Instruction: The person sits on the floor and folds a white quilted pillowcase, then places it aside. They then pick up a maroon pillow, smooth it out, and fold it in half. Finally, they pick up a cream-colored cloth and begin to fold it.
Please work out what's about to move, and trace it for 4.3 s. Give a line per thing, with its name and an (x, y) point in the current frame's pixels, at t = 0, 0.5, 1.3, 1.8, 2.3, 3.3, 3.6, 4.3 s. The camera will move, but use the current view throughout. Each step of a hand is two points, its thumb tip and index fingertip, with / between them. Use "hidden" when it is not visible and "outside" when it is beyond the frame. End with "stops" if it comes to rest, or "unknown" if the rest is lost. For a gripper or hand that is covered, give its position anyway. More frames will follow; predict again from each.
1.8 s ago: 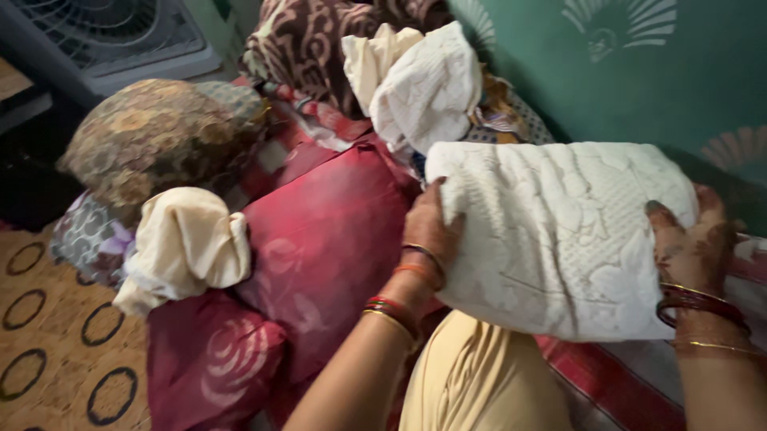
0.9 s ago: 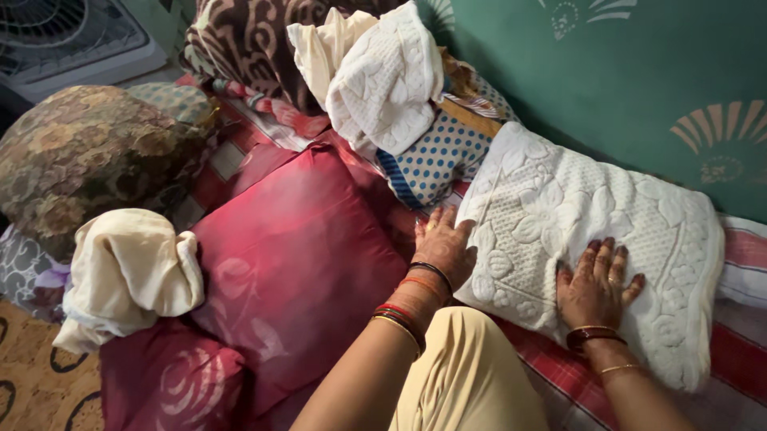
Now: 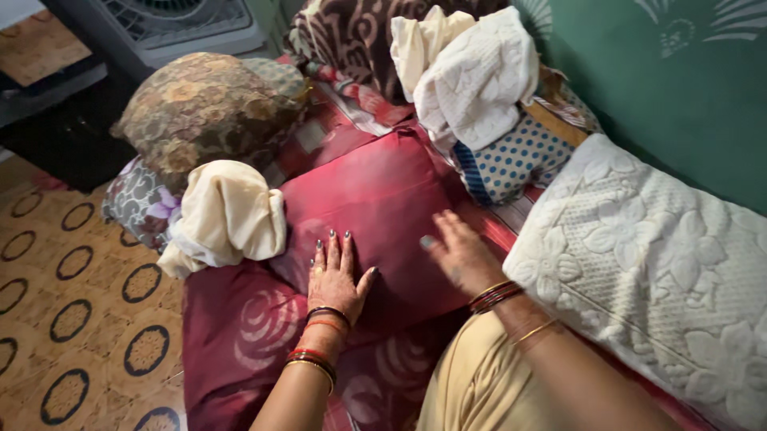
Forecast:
maroon rose-print pillow: (366, 227) (366, 237) (413, 195) (382, 265) (393, 262) (393, 267) (387, 267) (385, 267)
left hand: (374, 269)/(346, 231) (339, 295)/(304, 260) (321, 238)/(301, 238) (289, 272)/(258, 271) (322, 287)/(304, 257) stops
right hand: (428, 244)/(439, 217) (414, 255)/(463, 206) (490, 175)/(504, 131) (456, 269)/(472, 247) (310, 267)/(305, 216) (449, 210)/(474, 184) (348, 214)/(354, 171) (405, 218)/(421, 181)

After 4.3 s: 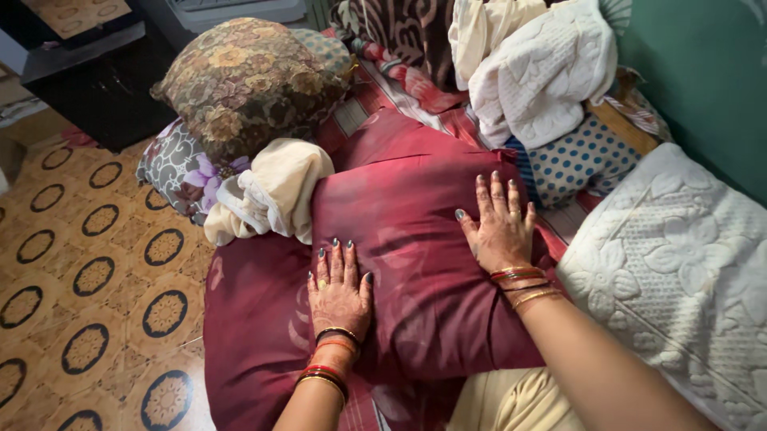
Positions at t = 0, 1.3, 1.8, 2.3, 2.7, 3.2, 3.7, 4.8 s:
left hand: (367, 276)/(347, 243) (360, 253)/(326, 224) (442, 248)/(424, 199) (367, 261)/(335, 229) (371, 276)/(352, 240) (373, 282)/(355, 246) (371, 284)/(350, 249) (382, 280)/(389, 237)
right hand: (457, 213)/(479, 175) (432, 246)/(431, 207) (434, 244)/(434, 207) (433, 246)/(432, 207) (406, 238)/(414, 194) (409, 260)/(408, 217) (474, 211)/(506, 174) (450, 229)/(452, 189)

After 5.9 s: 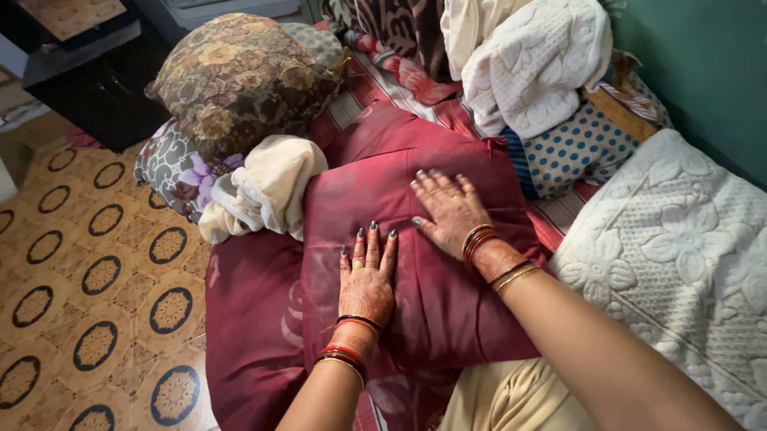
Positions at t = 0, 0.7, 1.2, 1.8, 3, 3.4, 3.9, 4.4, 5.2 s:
left hand: (384, 278)/(391, 234) (381, 278)/(389, 231) (372, 286)/(367, 242) (423, 275)/(396, 226) (393, 287)/(373, 247) (327, 287)/(301, 258) (357, 291)/(337, 257) (359, 290)/(336, 256) (358, 297)/(337, 262)
right hand: (415, 223)/(415, 180) (466, 186)/(492, 151) (420, 234)/(423, 193) (419, 254)/(418, 215) (425, 253)/(418, 218) (406, 242)/(407, 206) (407, 258)/(414, 214) (449, 223)/(472, 184) (475, 220)/(502, 185)

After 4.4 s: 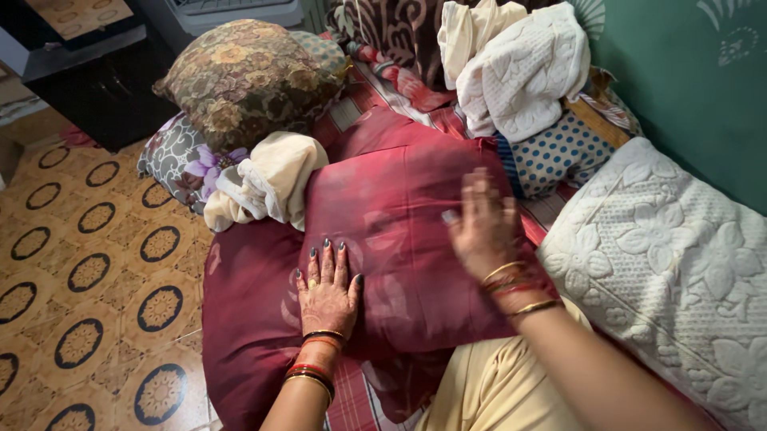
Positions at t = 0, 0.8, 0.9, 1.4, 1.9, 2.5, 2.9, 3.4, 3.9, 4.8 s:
maroon rose-print pillow: (419, 249) (422, 242) (421, 243) (421, 248) (429, 259) (433, 249) (431, 250) (445, 245) (435, 240) (433, 247)
left hand: (359, 277)/(339, 244) (358, 284)/(339, 249) (357, 286)/(337, 251) (379, 302)/(371, 259) (447, 320)/(420, 260) (385, 332)/(392, 282) (334, 338)/(336, 290) (345, 312)/(350, 291) (342, 314)/(348, 288) (360, 361)/(364, 301)
right hand: (447, 216)/(469, 180) (471, 215)/(497, 183) (471, 212)/(498, 181) (441, 343)/(411, 274) (450, 305)/(440, 263) (464, 328)/(446, 287) (453, 334)/(436, 284) (410, 335)/(401, 280) (552, 320)/(564, 257) (466, 226)/(493, 186)

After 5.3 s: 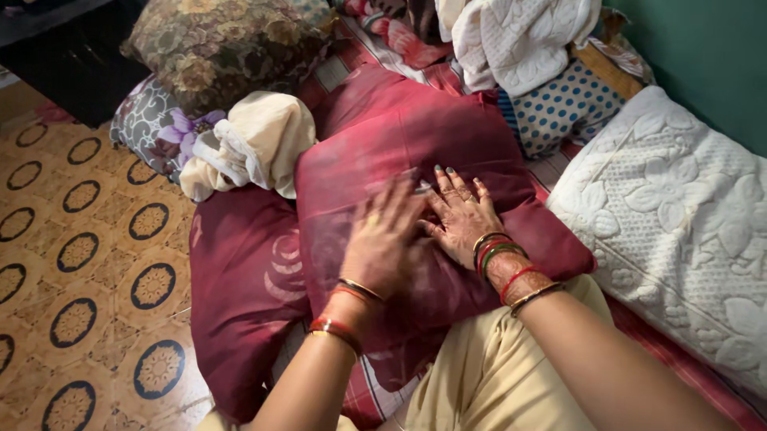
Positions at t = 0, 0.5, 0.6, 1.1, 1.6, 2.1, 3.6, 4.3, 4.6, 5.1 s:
maroon rose-print pillow: (425, 215) (426, 220) (428, 217) (431, 213) (431, 213) (432, 212) (408, 172) (375, 134) (397, 196) (405, 199)
left hand: (424, 241)/(404, 189) (318, 258)/(290, 232) (316, 260)/(293, 228) (356, 256)/(344, 224) (357, 257)/(348, 217) (358, 259)/(348, 218) (298, 188)/(291, 180) (235, 175)/(243, 163) (271, 235)/(277, 222) (398, 227)/(380, 180)
right hand: (423, 228)/(427, 183) (416, 226)/(422, 181) (416, 223)/(423, 180) (355, 213)/(356, 172) (425, 165)/(439, 121) (367, 195)/(360, 158) (500, 99)/(500, 64) (490, 124)/(487, 108) (498, 209)/(494, 209) (406, 228)/(400, 185)

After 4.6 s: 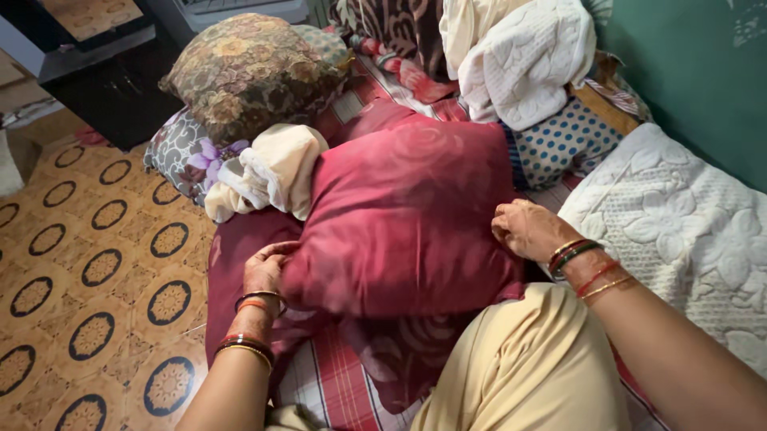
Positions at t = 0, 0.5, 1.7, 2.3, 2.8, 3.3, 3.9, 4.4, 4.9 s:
left hand: (288, 254)/(294, 242) (408, 250)/(392, 206) (292, 291)/(290, 290) (316, 309)/(301, 309) (311, 306)/(310, 304) (309, 307)/(309, 304) (312, 306)/(314, 302) (309, 306)/(309, 301) (364, 295)/(339, 260)
right hand: (503, 238)/(500, 237) (415, 252)/(411, 212) (399, 260)/(398, 233) (347, 305)/(364, 291) (328, 318)/(345, 301) (324, 306)/(320, 285) (343, 271)/(313, 262) (377, 235)/(376, 205) (388, 271)/(386, 232)

